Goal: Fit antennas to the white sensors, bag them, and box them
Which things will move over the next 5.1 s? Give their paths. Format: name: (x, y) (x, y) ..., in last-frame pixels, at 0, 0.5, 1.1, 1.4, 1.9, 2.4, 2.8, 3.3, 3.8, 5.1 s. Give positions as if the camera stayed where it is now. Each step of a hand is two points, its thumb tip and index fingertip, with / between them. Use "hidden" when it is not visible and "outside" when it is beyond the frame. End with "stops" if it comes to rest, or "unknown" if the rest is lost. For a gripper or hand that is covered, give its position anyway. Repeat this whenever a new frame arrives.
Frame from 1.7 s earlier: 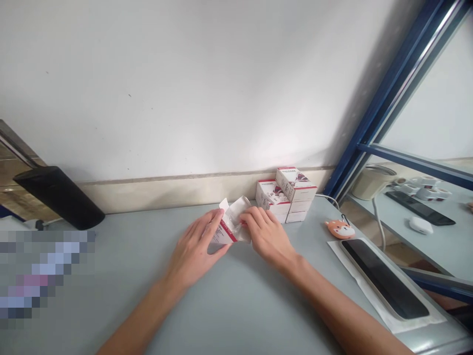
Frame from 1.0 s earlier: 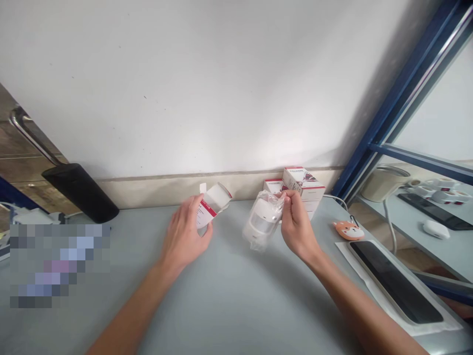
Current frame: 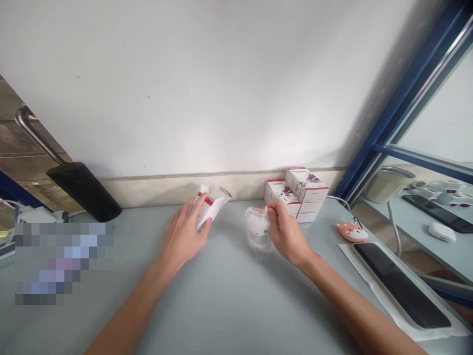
white and red cardboard box: (207, 211) (200, 211) (187, 223) stops
white motion sensor with antenna: (258, 228) (258, 228) (241, 239) (251, 239) (219, 227) (242, 248) (247, 250) (240, 262) stops
clear plastic bag: (259, 230) (258, 230) (244, 231) (254, 229) (261, 198) (251, 219) stops
left hand: (206, 218)/(206, 195) (204, 218)/(210, 210) (234, 225)/(250, 225) (241, 235)/(256, 238) (227, 231)/(228, 215) (233, 228)/(252, 228) (237, 243)/(255, 228) (235, 246)/(257, 251) (232, 245)/(255, 251) (230, 253)/(256, 250)
right hand: (269, 210)/(267, 214) (269, 210)/(267, 214) (258, 211)/(262, 209) (270, 204)/(274, 204) (277, 213)/(268, 211) (256, 213)/(247, 221) (279, 196)/(272, 203) (331, 175)/(326, 179) (337, 170)/(331, 182) (328, 174)/(324, 191)

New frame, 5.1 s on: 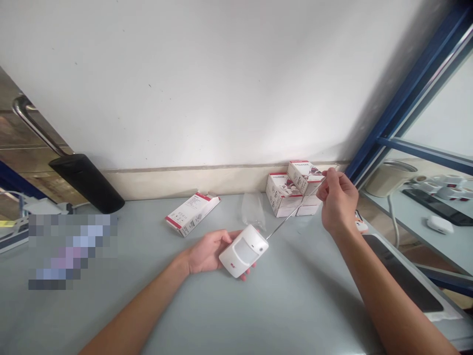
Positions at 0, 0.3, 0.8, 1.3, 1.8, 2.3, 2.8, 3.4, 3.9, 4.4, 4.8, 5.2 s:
white motion sensor with antenna: (243, 251) (244, 251) (244, 252) (245, 253) (244, 253) (245, 253) (244, 253) (245, 253) (246, 251) (245, 240) (242, 235) (238, 231)
left hand: (234, 243)/(258, 241) (234, 243)/(258, 241) (233, 245)/(260, 237) (234, 245)/(259, 236) (234, 246)/(259, 238) (234, 246)/(259, 239) (236, 245)/(259, 239) (236, 245)/(259, 236) (237, 252)/(257, 229) (236, 233)/(251, 223) (234, 225)/(249, 219) (229, 215)/(245, 217)
right hand: (332, 166)/(327, 183) (330, 166)/(329, 182) (332, 169)/(337, 167) (331, 173)/(339, 171) (330, 177)/(338, 173) (331, 177)/(340, 175) (332, 179)/(341, 174) (331, 178)/(340, 175) (312, 185)/(322, 181) (319, 183)/(330, 180) (316, 184)/(330, 181) (278, 199)/(282, 199)

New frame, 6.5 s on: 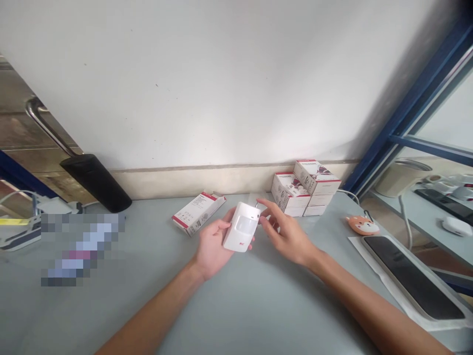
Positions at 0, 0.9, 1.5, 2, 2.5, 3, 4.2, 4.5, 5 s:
white motion sensor with antenna: (242, 228) (243, 228) (246, 233) (247, 241) (250, 251) (245, 244) (220, 214) (222, 216) (234, 231)
clear plastic bag: (262, 208) (262, 208) (262, 208) (262, 208) (262, 208) (262, 208) (257, 211) (273, 193) (275, 199)
left hand: (231, 223)/(244, 206) (235, 222)/(249, 210) (238, 224)/(256, 215) (240, 233)/(258, 224) (246, 238)/(264, 240) (238, 232)/(258, 228) (213, 208)/(222, 202) (216, 211)/(226, 205) (225, 219)/(246, 210)
right hand: (261, 221)/(255, 202) (263, 215)/(257, 204) (264, 207)/(259, 217) (277, 197)/(271, 205) (340, 167)/(338, 170) (341, 165)/(338, 171) (263, 223)/(257, 217) (297, 186)/(291, 190) (299, 182)/(296, 190)

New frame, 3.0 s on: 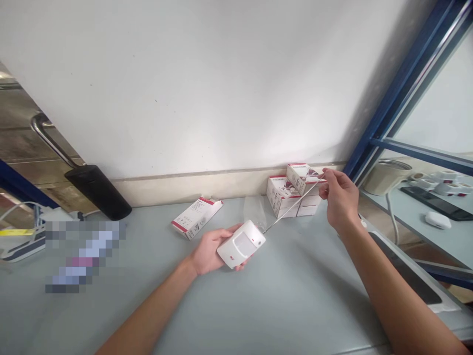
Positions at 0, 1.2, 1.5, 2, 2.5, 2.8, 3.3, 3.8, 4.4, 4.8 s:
white motion sensor with antenna: (241, 245) (217, 217) (219, 219) (231, 233) (237, 235) (238, 234) (237, 234) stops
clear plastic bag: (255, 210) (251, 213) (262, 195) (264, 201) (262, 204) (262, 203) (262, 201) (255, 199) (245, 201) (253, 201)
left hand: (235, 234)/(254, 229) (211, 212)/(219, 206) (213, 215)/(223, 209) (222, 221)/(242, 213) (229, 222)/(245, 210) (231, 222)/(242, 208) (230, 224)/(244, 214) (227, 221)/(240, 210) (227, 222)/(240, 212) (234, 220)/(239, 214)
right hand: (326, 168)/(324, 173) (259, 224)/(253, 220) (287, 189)/(283, 192) (289, 185)/(287, 192) (283, 188)/(278, 196) (285, 187)/(281, 194) (290, 189)/(289, 179) (298, 192)/(294, 186) (257, 218)/(254, 207) (253, 226)/(248, 225)

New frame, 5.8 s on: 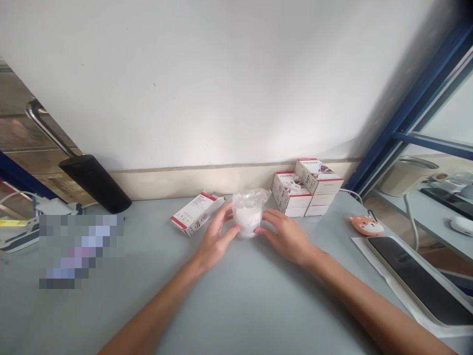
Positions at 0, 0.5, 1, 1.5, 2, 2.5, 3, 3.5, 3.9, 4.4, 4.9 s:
white and red cardboard box: (197, 213) (197, 213) (197, 213) (197, 213) (197, 213) (197, 213) (197, 213) (197, 213) (202, 207) (230, 211) (243, 224)
white motion sensor with antenna: (248, 219) (249, 226) (238, 216) (239, 219) (250, 233) (251, 220) (241, 224) (239, 241) (251, 214) (267, 198) (258, 196)
clear plastic bag: (249, 209) (249, 221) (238, 217) (241, 219) (251, 232) (251, 221) (242, 224) (239, 241) (251, 213) (267, 198) (258, 196)
left hand: (243, 224)/(240, 204) (254, 235)/(250, 218) (234, 210)/(241, 209) (237, 215)/(226, 198) (254, 243)/(258, 217) (233, 209)/(249, 209) (231, 211)/(242, 221) (229, 207)/(233, 227) (208, 205)/(201, 194) (227, 223)/(234, 202) (242, 231)/(251, 208)
right hand: (256, 229)/(254, 226) (248, 244)/(248, 229) (258, 222)/(260, 230) (257, 217)/(260, 218) (259, 225)/(264, 231) (270, 206)/(271, 218) (265, 229)/(264, 233) (241, 274)/(246, 215) (249, 238)/(256, 201) (261, 219)/(276, 188) (269, 218)/(264, 196)

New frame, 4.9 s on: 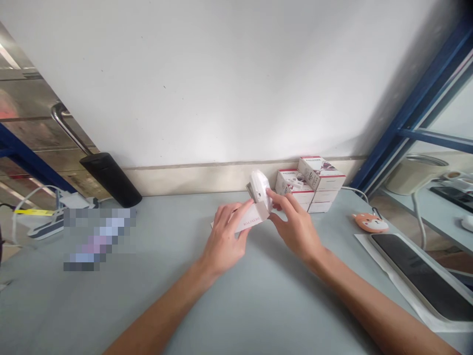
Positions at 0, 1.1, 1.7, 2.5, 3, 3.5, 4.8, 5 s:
white and red cardboard box: (245, 217) (245, 218) (248, 216) (254, 228) (255, 227) (255, 227) (248, 236) (247, 232)
white motion sensor with antenna: (260, 191) (267, 196) (268, 198) hidden hidden hidden hidden hidden
clear plastic bag: (260, 191) (267, 196) (268, 198) hidden hidden hidden hidden hidden
left hand: (245, 224)/(253, 201) (248, 228)/(256, 205) (248, 225)/(252, 202) (254, 230)/(246, 214) (255, 230)/(250, 214) (252, 230)/(254, 207) (241, 207)/(237, 217) (237, 206)/(233, 204)
right hand: (271, 212)/(266, 191) (269, 217)/(272, 204) (262, 224)/(267, 211) (267, 213)/(264, 209) (267, 209)/(264, 197) (265, 209)/(261, 207) (290, 187)/(286, 180) (284, 196)/(273, 185)

